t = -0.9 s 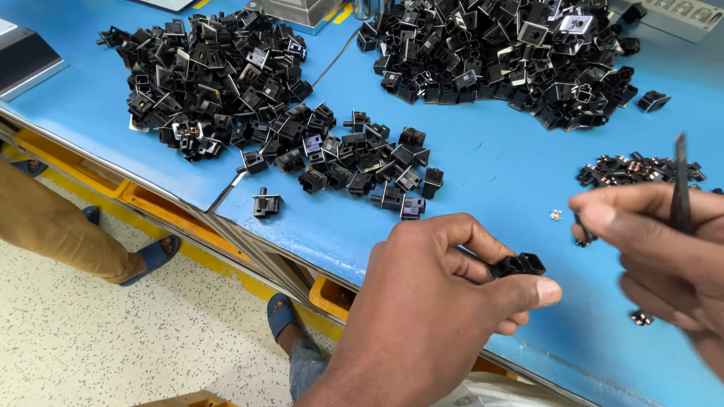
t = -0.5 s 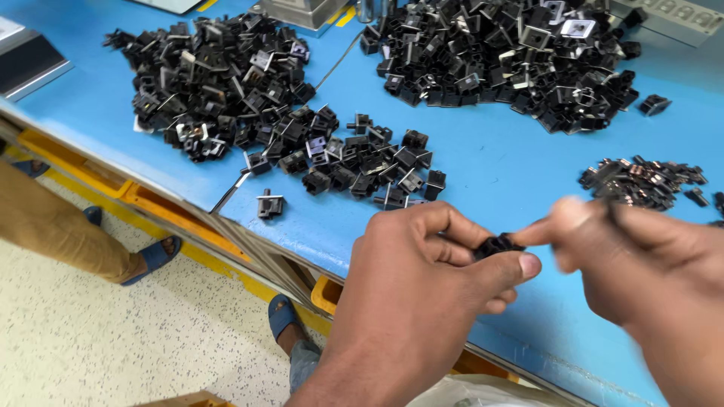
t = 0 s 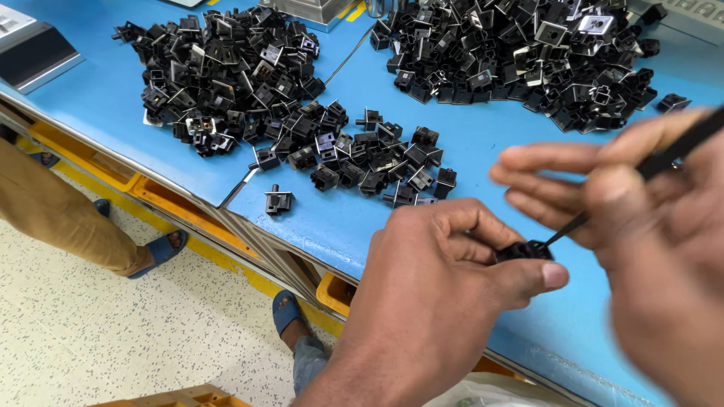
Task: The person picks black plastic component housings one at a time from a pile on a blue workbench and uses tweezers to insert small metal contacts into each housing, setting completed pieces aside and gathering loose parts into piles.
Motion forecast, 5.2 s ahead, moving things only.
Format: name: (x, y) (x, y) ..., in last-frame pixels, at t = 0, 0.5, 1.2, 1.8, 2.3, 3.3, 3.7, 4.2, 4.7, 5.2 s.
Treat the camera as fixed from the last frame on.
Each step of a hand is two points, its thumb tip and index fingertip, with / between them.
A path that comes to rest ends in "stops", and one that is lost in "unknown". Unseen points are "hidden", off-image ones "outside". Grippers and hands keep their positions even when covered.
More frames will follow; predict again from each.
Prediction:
black tweezers: (645, 172) (634, 99) (642, 238) (596, 225) (621, 166) (620, 104) (603, 223) (626, 166) (570, 181) (578, 256)
black plastic housing: (525, 253) (363, 159) hidden hidden hidden hidden hidden hidden hidden hidden
black plastic housing: hidden hidden (511, 257) (510, 271) (525, 264) (439, 184) hidden hidden hidden hidden
black plastic housing: hidden hidden hidden hidden hidden hidden (511, 241) (482, 256) (496, 257) (473, 250)
left hand: (545, 275)/(511, 278) (404, 161)/(366, 149) (554, 283)/(541, 265) (553, 297)/(533, 280) (557, 288)/(537, 280) (452, 190)/(444, 166) (541, 244)/(515, 230) (498, 265)/(486, 267) (513, 270)/(491, 263) (502, 259)/(504, 254)
right hand: (588, 162)/(588, 141) (607, 135)/(637, 119) (595, 253)/(607, 251) (560, 256)/(556, 238) (606, 171)/(610, 149) (595, 129)/(623, 96) (530, 228)/(532, 210) (622, 182)/(591, 169) (540, 209)/(558, 204) (524, 225)/(507, 212)

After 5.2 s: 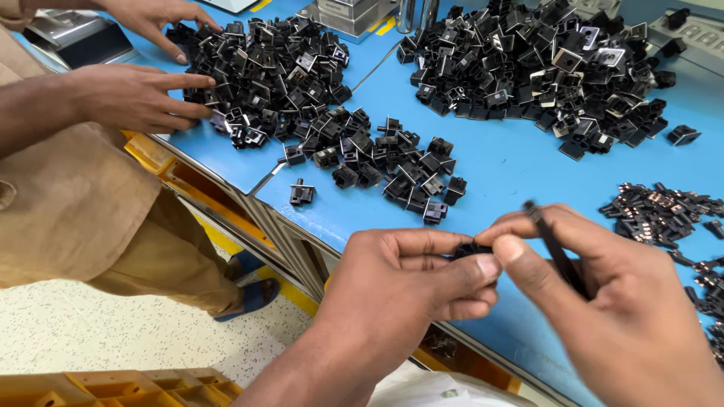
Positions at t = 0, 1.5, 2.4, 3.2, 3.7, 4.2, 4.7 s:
black tweezers: (562, 262) (715, 217) (632, 305) (680, 249) (663, 257) (659, 257) (606, 250)
black plastic housing: (471, 251) (555, 279) (391, 139) stops
black plastic housing: hidden hidden hidden (500, 276) (574, 315) (526, 255) (522, 235)
small black contact insert: hidden hidden hidden hidden hidden (580, 235) (526, 228)
left hand: (493, 258)/(497, 255) (556, 297)/(557, 283) (608, 272)/(591, 255) (505, 301)/(518, 287) (586, 329)/(574, 299) (532, 266)/(529, 263) (523, 256)/(525, 240)
right hand: (516, 230)/(503, 219) (647, 244)/(623, 229) (574, 321)/(569, 283) (623, 256)/(634, 254) (607, 267)/(617, 254) (623, 230)/(590, 245) (562, 234)/(548, 234)

